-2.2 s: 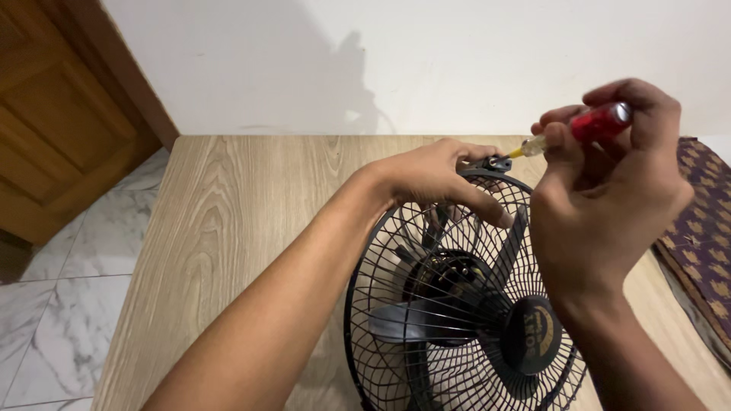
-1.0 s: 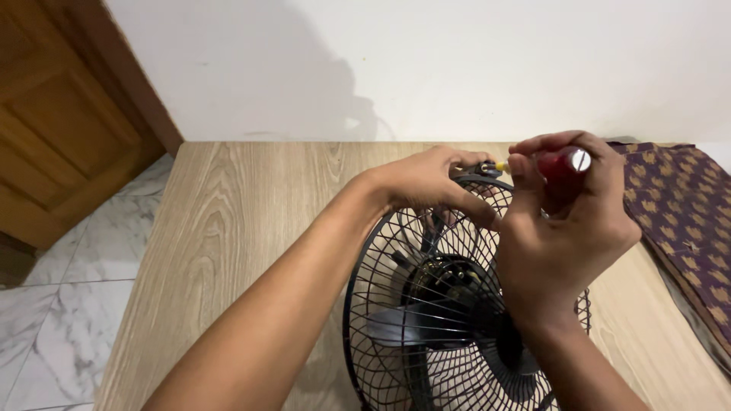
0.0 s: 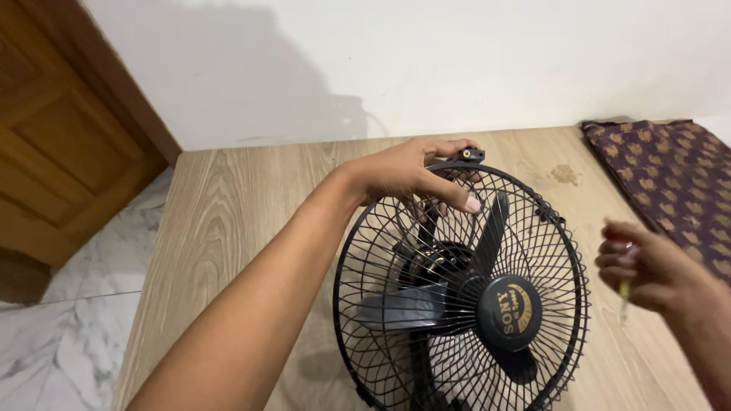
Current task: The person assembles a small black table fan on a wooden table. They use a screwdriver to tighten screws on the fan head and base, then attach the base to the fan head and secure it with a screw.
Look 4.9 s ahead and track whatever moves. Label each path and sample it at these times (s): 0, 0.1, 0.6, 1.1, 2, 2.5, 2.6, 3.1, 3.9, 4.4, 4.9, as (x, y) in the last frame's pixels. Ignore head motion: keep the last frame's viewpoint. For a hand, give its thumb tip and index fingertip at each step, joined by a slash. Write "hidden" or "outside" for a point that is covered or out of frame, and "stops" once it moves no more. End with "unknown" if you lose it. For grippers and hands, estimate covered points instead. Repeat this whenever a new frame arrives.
red and yellow screwdriver: (626, 274) (601, 276) (537, 228) (536, 220) (530, 141) (520, 153) (525, 152) (522, 154) (553, 149) (546, 157) (534, 147)
right hand: (607, 227)/(611, 237) (582, 237)/(590, 247) (522, 235)/(538, 227) (528, 222)/(536, 220) (500, 155)/(499, 154) (493, 165)/(485, 154) (492, 164)/(484, 149) (490, 165)/(483, 156) (514, 158)/(512, 155) (505, 170)/(507, 161) (491, 166)/(502, 161)

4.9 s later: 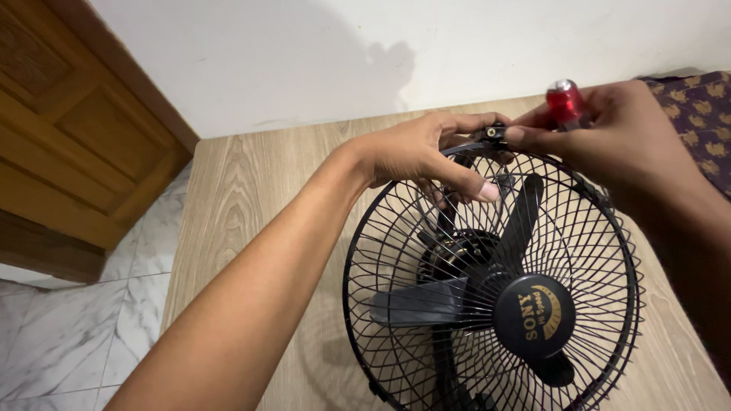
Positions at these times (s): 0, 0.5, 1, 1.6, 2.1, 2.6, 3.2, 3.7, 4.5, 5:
red and yellow screwdriver: (569, 115) (569, 110) (567, 109) (592, 129) (621, 93) (624, 97) (610, 77) (641, 69) (608, 72) (612, 91)
left hand: (477, 196)/(497, 127) (481, 197)/(495, 119) (493, 133)/(514, 107) (505, 135)/(501, 125) (493, 132)/(491, 122) (502, 131)/(500, 121) (499, 134)/(498, 123) (505, 133)/(500, 124) (506, 138)/(506, 126) (501, 181)/(497, 99)
right hand: (516, 140)/(530, 133) (523, 136)/(537, 131) (518, 133)/(533, 123) (575, 89)/(552, 99) (632, 84)/(633, 79) (607, 97)/(647, 79) (594, 84)/(633, 37) (637, 63)/(629, 44) (594, 80)/(636, 21) (578, 104)/(627, 65)

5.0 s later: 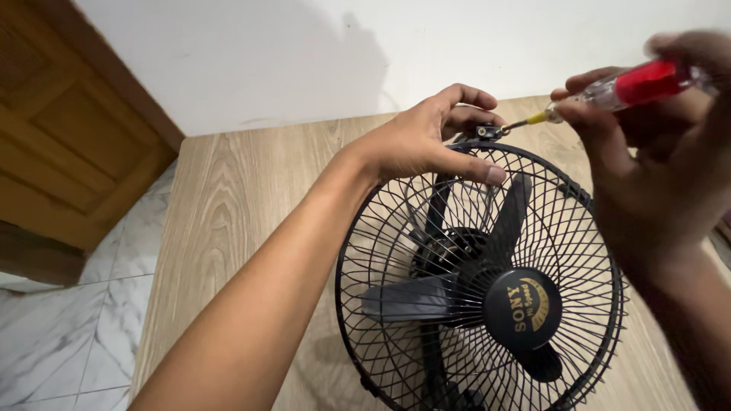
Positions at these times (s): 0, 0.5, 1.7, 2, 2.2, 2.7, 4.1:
red and yellow screwdriver: (601, 97) (592, 99) (599, 82) (595, 83) (590, 80) (590, 90) (596, 85)
left hand: (493, 183)/(489, 102) (493, 185)/(488, 134) stops
right hand: (567, 108)/(616, 72) (573, 122)/(653, 75) (582, 105)/(639, 50) (589, 117)/(653, 47) (614, 87)/(645, 27) (587, 93)/(631, 47) (609, 118)/(653, 61)

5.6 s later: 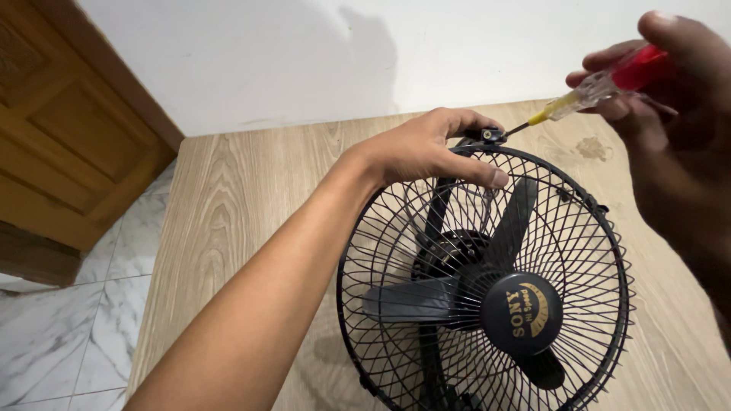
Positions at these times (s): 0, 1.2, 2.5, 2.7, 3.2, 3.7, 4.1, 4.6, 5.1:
black table fan: (481, 284) (479, 282) (482, 284) (481, 284) (480, 282) (477, 280) (482, 275) (492, 274) (491, 285)
red and yellow screwdriver: (592, 90) (586, 105) (595, 97) (592, 84) (583, 89) (569, 93) (599, 90) (613, 129) (632, 128)
small metal screw: (503, 136) (495, 136) (501, 136) (503, 136) (504, 133) (507, 133) (514, 129) (511, 123) (532, 130)
left hand: (499, 188)/(495, 137) (488, 182)/(487, 136) (498, 186)/(494, 139) (498, 184)/(493, 135) (497, 183)/(494, 138) (503, 178)/(495, 137) (504, 189)/(497, 126) (512, 182)/(498, 123) (533, 188)/(502, 125)
right hand: (605, 100)/(640, 30) (593, 115)/(645, 59) (616, 111)/(660, 54) (619, 80)/(650, 24) (589, 101)/(613, 31) (553, 108)/(576, 51) (593, 102)/(625, 59) (592, 136)/(593, 123) (616, 147)/(600, 119)

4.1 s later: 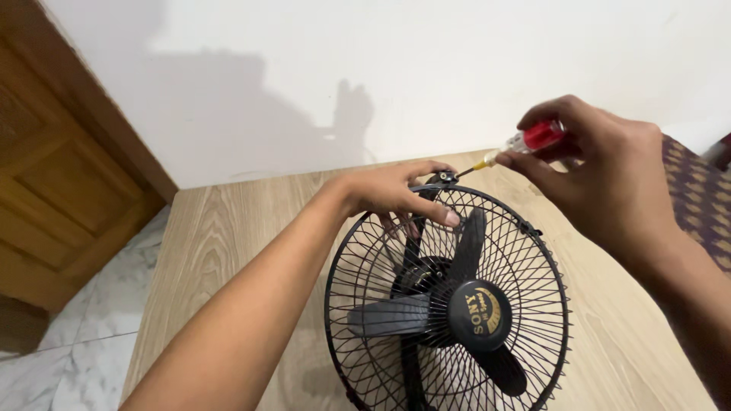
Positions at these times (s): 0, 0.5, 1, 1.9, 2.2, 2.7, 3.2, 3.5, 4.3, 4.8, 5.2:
black table fan: (444, 301) (452, 300) (453, 310) (455, 303) (454, 303) (453, 305) (454, 305) (456, 303) (461, 310) (469, 320) (463, 321)
red and yellow screwdriver: (514, 145) (532, 174) (543, 172) (531, 164) (526, 167) (518, 170) (511, 176) (516, 181) (539, 214) (545, 225) (560, 242)
small metal screw: (456, 176) (455, 171) (470, 176) (466, 178) (465, 176) (464, 180) (465, 180) (465, 180) (472, 183) (489, 190) (505, 195)
left hand: (452, 224)/(448, 173) (458, 218)/(448, 170) (475, 223)/(452, 172) (482, 218)/(435, 189) (475, 224)/(444, 184) (474, 229)/(437, 178) (473, 228)/(434, 174) (476, 227)/(436, 174) (488, 225)/(447, 174) (517, 243)/(462, 181) (512, 243)/(477, 183)
right hand: (511, 154)/(528, 123) (516, 179)/(517, 169) (534, 187)/(521, 166) (527, 174)/(518, 160) (522, 179)/(513, 161) (515, 183)/(508, 170) (514, 174)/(511, 170) (508, 175)/(513, 180) (527, 216)/(526, 198) (537, 221)/(541, 208) (552, 235)/(553, 225)

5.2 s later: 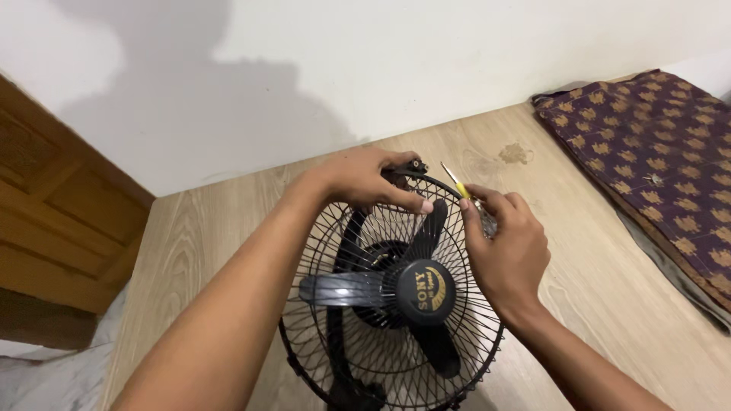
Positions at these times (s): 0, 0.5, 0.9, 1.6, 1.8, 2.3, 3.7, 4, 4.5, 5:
black table fan: (392, 292) (386, 280) (385, 277) (385, 279) (386, 279) (386, 282) (371, 281) (372, 279) (368, 284) (366, 286)
red and yellow screwdriver: (476, 208) (484, 205) (491, 201) (494, 190) (495, 183) (497, 181) (457, 186) (468, 166) (481, 166) (468, 165)
small metal screw: (425, 168) (436, 165) (437, 165) (437, 168) (439, 168) (438, 170) (408, 164) (402, 157) (404, 164) (400, 166)
left hand: (424, 214)/(407, 158) (429, 212)/(423, 155) (432, 215)/(429, 161) (432, 215)/(425, 163) (434, 217)/(424, 162) (435, 217)/(413, 169) (395, 209)/(390, 162) (389, 202)/(387, 163) (399, 212)/(389, 163) (401, 216)/(382, 165)
right hand: (466, 202)/(471, 191) (471, 204)/(474, 189) (470, 201)/(476, 185) (479, 199)/(476, 182) (487, 190)/(479, 179) (478, 192)/(476, 176) (452, 184)/(451, 174) (466, 173)/(472, 158) (486, 161)/(517, 146) (472, 166)/(501, 151)

